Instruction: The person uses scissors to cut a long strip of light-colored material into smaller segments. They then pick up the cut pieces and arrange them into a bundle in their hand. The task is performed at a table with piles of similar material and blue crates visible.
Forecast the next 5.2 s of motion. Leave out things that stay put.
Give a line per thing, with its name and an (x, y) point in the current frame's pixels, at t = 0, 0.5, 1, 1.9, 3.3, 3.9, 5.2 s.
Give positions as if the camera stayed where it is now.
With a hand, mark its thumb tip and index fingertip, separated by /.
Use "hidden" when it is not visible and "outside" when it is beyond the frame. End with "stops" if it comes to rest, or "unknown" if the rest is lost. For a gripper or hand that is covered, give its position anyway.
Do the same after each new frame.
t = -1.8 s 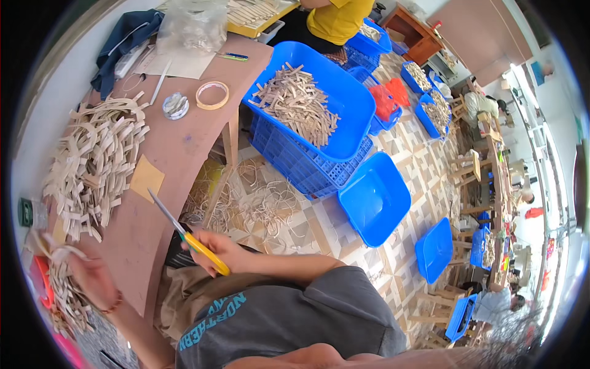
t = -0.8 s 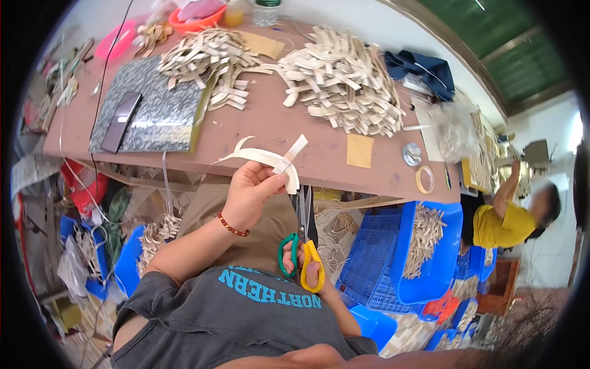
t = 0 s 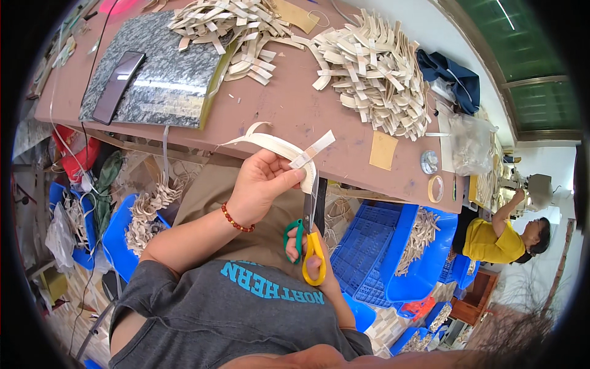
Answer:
yellow and green scissors: (308, 231) (310, 234) (312, 235) (314, 238) (314, 245) (310, 251) (308, 253)
cream branched strap: (288, 150) (288, 153) (292, 156) (289, 164) (266, 171) (251, 183) (242, 189)
left hand: (299, 173)/(302, 157) (298, 177)/(300, 161) (301, 182)/(305, 166) (297, 183)/(309, 176) (295, 206)/(302, 202) (287, 208)/(290, 214) (283, 217)/(281, 224)
right hand: (316, 259)/(293, 233) (324, 262)/(294, 242) (331, 265)/(294, 242) (338, 264)/(298, 250) (312, 268)/(310, 257) (300, 274)/(317, 256) (300, 279)/(318, 259)

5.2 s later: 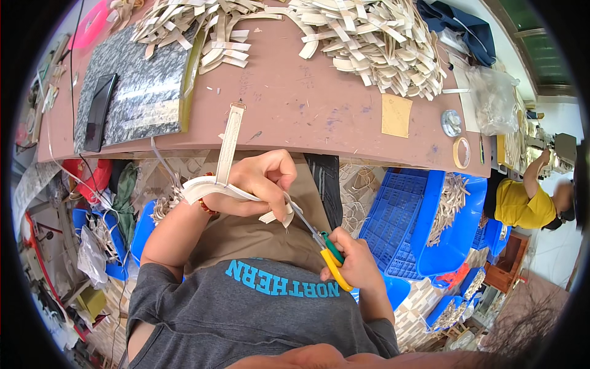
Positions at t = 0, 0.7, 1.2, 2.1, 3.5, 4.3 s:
yellow and green scissors: (322, 244) (325, 235) (327, 235) (326, 231) (318, 228) (318, 228)
cream branched strap: (230, 190) (285, 154) (286, 154) (290, 153) (293, 161) (293, 167)
left hand: (281, 213)/(279, 221) (301, 186)/(296, 155) (299, 189)/(296, 153) (297, 178)/(301, 157) (291, 175)/(300, 159) (286, 168)/(290, 154)
right hand: (315, 272)/(334, 249) (328, 251)/(315, 240) (344, 262)/(317, 242) (339, 257)/(318, 239) (324, 253)/(307, 238) (322, 250)/(307, 239)

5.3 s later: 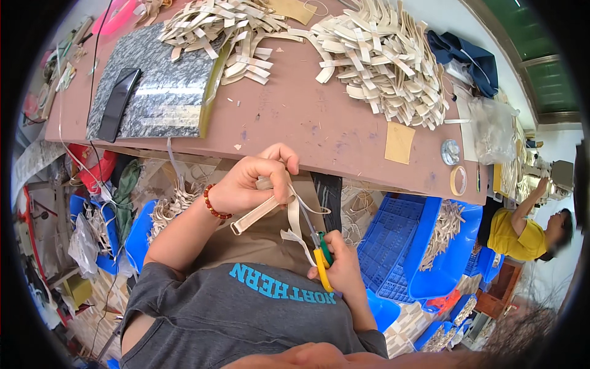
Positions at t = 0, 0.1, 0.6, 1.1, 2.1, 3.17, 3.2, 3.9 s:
cream branched strap: (289, 201) (291, 203) (292, 207) (292, 209) (301, 194) (303, 196) (304, 196) (308, 206)
left hand: (289, 202)/(277, 203) (289, 202)/(277, 204) (289, 208)/(281, 207) (290, 209)/(283, 208) (301, 193)/(300, 170) (305, 194)/(297, 173) (305, 193)/(297, 173) (311, 204)/(299, 179)
right hand: (300, 271)/(323, 246) (301, 270)/(327, 245) (305, 275)/(324, 254) (302, 272)/(325, 250) (323, 247)/(321, 249) (331, 267)/(313, 249) (331, 268)/(311, 248) (325, 266)/(308, 235)

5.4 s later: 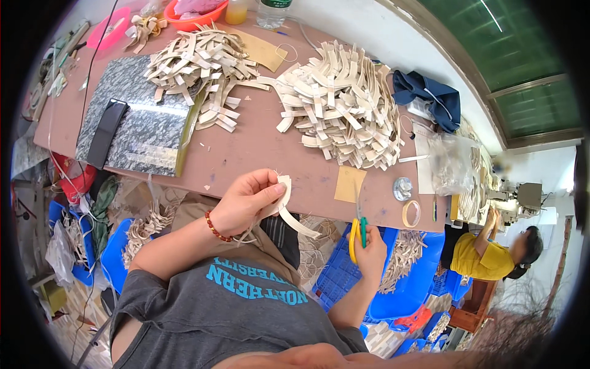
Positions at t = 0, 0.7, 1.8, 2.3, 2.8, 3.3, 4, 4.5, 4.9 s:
yellow and green scissors: (358, 224) (306, 238) (363, 200) stops
cream branched strap: (282, 199) (296, 210) (256, 160) (258, 193) (238, 180) (261, 214) (262, 215) (272, 191) (275, 199)
left hand: (281, 184)/(283, 189) (295, 197)/(293, 196) (236, 130)/(241, 126) (244, 160)/(257, 143) (225, 138)/(246, 141) (261, 190)/(264, 199) (265, 207)/(265, 212) (263, 200)/(269, 193) (259, 210)/(269, 205)
right hand: (351, 236)/(361, 230) (315, 270)/(289, 243) (276, 188)/(280, 180) (288, 203)/(286, 200) (283, 192)/(283, 188) (282, 203)/(280, 196) (269, 213)/(277, 202) (264, 219)/(271, 213) (285, 203)/(288, 199)

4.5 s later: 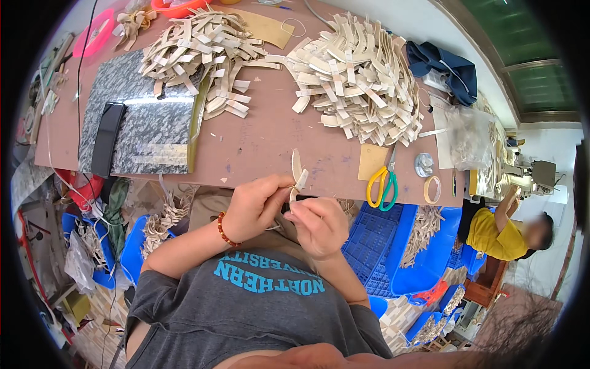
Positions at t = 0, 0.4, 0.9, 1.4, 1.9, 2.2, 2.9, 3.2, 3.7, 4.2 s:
cream branched strap: (296, 181) (299, 190) (254, 210) (163, 151) (162, 152) (177, 153) (249, 87) (226, 119) (238, 159) (241, 162)
cream branched strap: hidden hidden hidden hidden hidden (277, 150) (286, 151) (289, 156) (273, 202) (275, 201)
small bunch of cream straps: (228, 96) (228, 96) (228, 96) (222, 100) (228, 102) (259, 129) stops
left hand: (287, 191)/(292, 183) (283, 202)/(294, 196) (259, 233)/(270, 256) (179, 160)/(192, 123) (188, 148)/(180, 120) (213, 155)/(206, 125) (273, 102)/(268, 103) (254, 132)/(266, 133) (258, 178)/(264, 182) (260, 183)/(263, 188)
right hand: (290, 212)/(298, 207) (311, 193)/(314, 188) (258, 195)/(264, 184) (225, 88)/(236, 74) (253, 122)/(263, 116) (312, 171)/(322, 143) (317, 155)/(323, 148) (329, 156)/(329, 150) (276, 178)/(278, 173) (274, 183)/(278, 181)

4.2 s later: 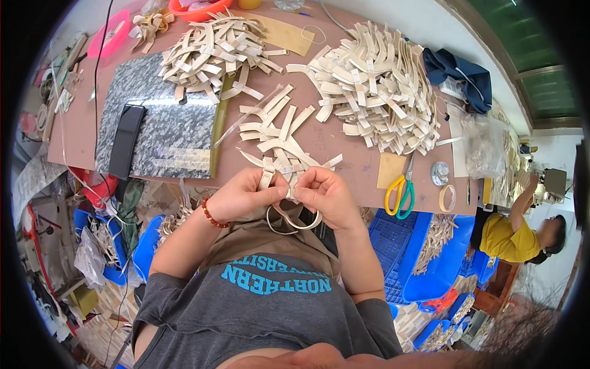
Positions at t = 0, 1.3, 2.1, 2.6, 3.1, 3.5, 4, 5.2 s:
cream branched strap: (265, 170) (240, 163) (264, 174) (267, 176) (265, 189) (249, 230) (294, 101) (256, 134)
cream branched strap: (297, 208) (278, 183) (307, 183) (306, 186) (302, 187) (265, 234) (300, 107) (267, 139)
cream branched strap: hidden hidden hidden hidden hidden (302, 158) (308, 160) (307, 176)
left hand: (283, 191)/(285, 195) (272, 176)/(276, 180) (292, 194)/(298, 186) (296, 194)/(300, 194) (294, 205)/(301, 198) (268, 267)/(277, 275) (297, 119)/(289, 111) (288, 156)/(292, 156)
right hand: (297, 191)/(300, 189) (284, 195)/(301, 188) (304, 200)/(302, 201) (307, 209)/(313, 204) (317, 181)/(318, 179) (265, 219)/(265, 211) (326, 168)/(332, 168) (320, 161)/(317, 156)

